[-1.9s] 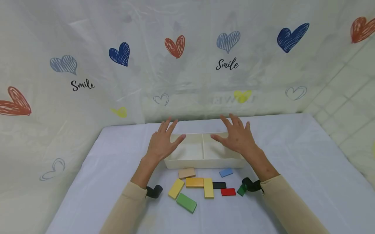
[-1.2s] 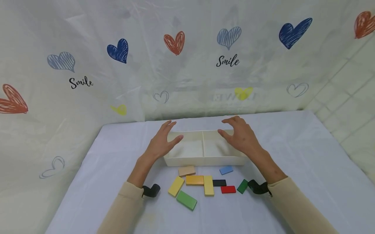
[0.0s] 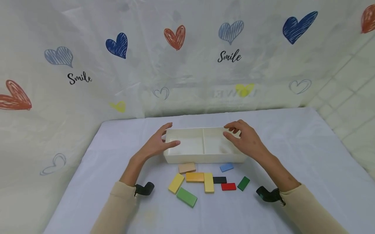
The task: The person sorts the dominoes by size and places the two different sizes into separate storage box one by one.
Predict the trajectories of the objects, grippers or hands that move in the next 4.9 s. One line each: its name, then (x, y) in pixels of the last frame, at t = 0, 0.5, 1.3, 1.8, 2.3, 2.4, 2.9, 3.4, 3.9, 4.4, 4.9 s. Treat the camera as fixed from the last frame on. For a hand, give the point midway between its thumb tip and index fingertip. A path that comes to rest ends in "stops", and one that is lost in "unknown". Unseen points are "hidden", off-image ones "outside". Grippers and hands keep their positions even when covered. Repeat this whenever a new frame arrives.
right hand: (230, 131) (232, 136) (236, 143) (235, 151) (236, 157) (236, 159) (240, 166) (240, 174) (244, 180) (245, 184) (245, 187)

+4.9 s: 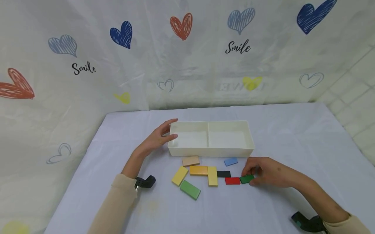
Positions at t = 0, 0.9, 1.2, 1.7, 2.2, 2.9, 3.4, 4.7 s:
small dark green domino: (247, 179) (243, 172) (240, 169) (238, 162) (239, 155) (238, 147) (236, 141) (231, 134)
right hand: (250, 182) (248, 176) (245, 172) (244, 167) (243, 159) (242, 149) (239, 143) (235, 137)

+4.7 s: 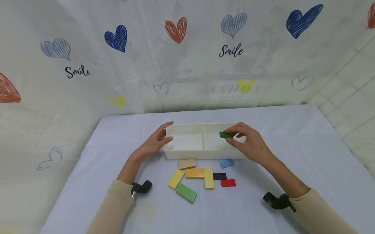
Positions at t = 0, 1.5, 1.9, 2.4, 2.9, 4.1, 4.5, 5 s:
small dark green domino: (226, 135) (220, 131) (219, 131) (218, 130) (215, 129) (212, 128) (212, 128) (211, 136)
right hand: (231, 137) (225, 133) (224, 132) (222, 131) (220, 131) stops

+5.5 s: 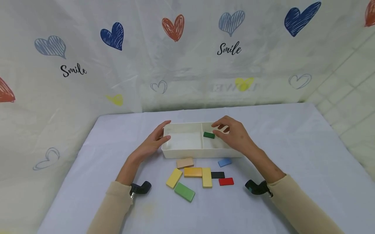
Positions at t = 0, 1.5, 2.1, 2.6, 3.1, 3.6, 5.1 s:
right hand: (218, 130) (220, 141) (224, 146) (227, 146) (228, 148) (228, 151) (229, 165)

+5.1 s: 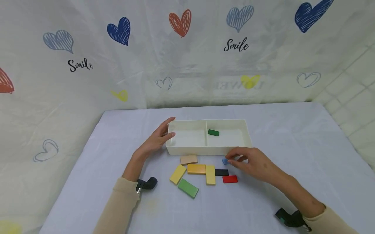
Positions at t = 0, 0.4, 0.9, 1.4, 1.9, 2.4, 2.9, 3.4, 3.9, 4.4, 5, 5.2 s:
small blue domino: (228, 161) (229, 160) (230, 164) (230, 167) (230, 167) (230, 165) (228, 164) (228, 158) (230, 152) (229, 145) (230, 139) (230, 138)
right hand: (234, 163) (233, 165) (233, 167) (233, 171) (233, 169) (234, 169) (231, 168) (232, 162) (234, 156) (233, 148) (234, 142) (234, 141)

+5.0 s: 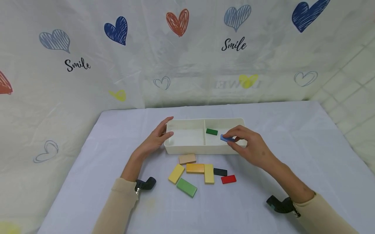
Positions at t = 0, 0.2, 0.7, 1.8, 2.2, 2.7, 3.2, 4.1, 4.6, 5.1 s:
small blue domino: (227, 138) (228, 137) (228, 134) (230, 128) (230, 128) (229, 127) (229, 127) (228, 126) (227, 125) (224, 133)
right hand: (231, 142) (231, 140) (232, 137) (234, 130) (234, 130) (233, 129) (232, 128) stops

